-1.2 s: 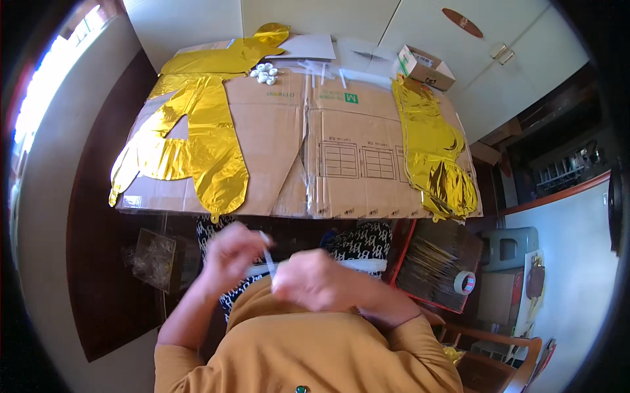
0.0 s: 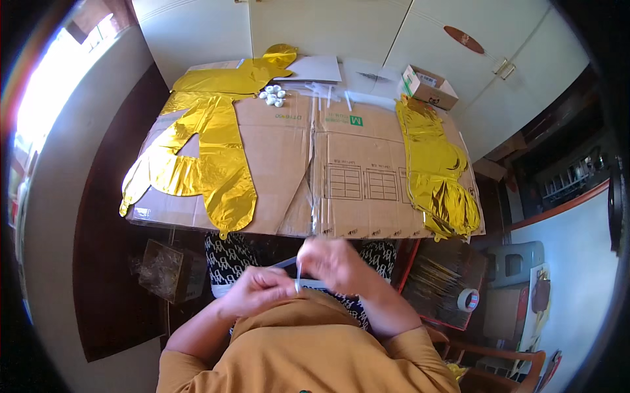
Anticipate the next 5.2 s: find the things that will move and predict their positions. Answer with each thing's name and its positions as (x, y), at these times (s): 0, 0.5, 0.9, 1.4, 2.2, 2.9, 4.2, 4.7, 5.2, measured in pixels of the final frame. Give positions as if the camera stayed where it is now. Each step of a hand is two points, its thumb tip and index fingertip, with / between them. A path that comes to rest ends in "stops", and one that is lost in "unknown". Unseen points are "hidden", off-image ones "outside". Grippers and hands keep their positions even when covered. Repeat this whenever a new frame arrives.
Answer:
white ribbon: (298, 283) (290, 247) (312, 279) (300, 244) (298, 228) (324, 252) (308, 233) (304, 245) (292, 151)
left hand: (285, 277)/(291, 278) (284, 260)/(290, 261) (298, 276)/(301, 277) (292, 252)/(299, 253) (294, 239)/(304, 236) (318, 250)/(324, 253) (303, 240)/(315, 238) (304, 252)/(308, 249) (259, 192)/(266, 177)
right hand: (294, 274)/(300, 276) (298, 279)/(301, 277) (304, 245)/(310, 251) (305, 259)/(310, 263) (305, 254)/(309, 256) (323, 233)/(327, 236) (313, 243)/(312, 257) (324, 254)/(325, 242) (294, 148)/(295, 148)

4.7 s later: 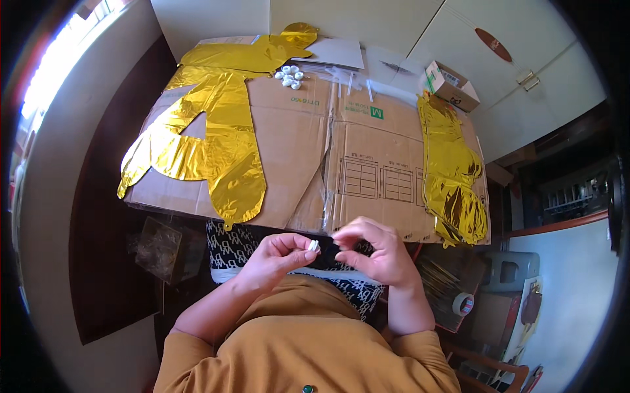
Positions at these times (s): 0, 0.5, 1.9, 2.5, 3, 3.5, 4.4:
white ribbon: (313, 246) (304, 140) hidden hidden hidden hidden hidden
white ribbon: hidden hidden (281, 267) (277, 256) (275, 252) (274, 252) (288, 259)
left hand: (312, 254)/(317, 249) (267, 187)/(276, 169) (274, 267)/(274, 266) (271, 257)/(271, 254) (267, 256)/(267, 253) (268, 257)/(268, 255) (282, 264)/(281, 261)
right hand: (334, 258)/(336, 246) (307, 138)/(308, 138) (287, 271)/(290, 266) (281, 262)/(283, 260) (278, 257)/(280, 255) (279, 253)/(281, 253) (293, 259)/(293, 261)

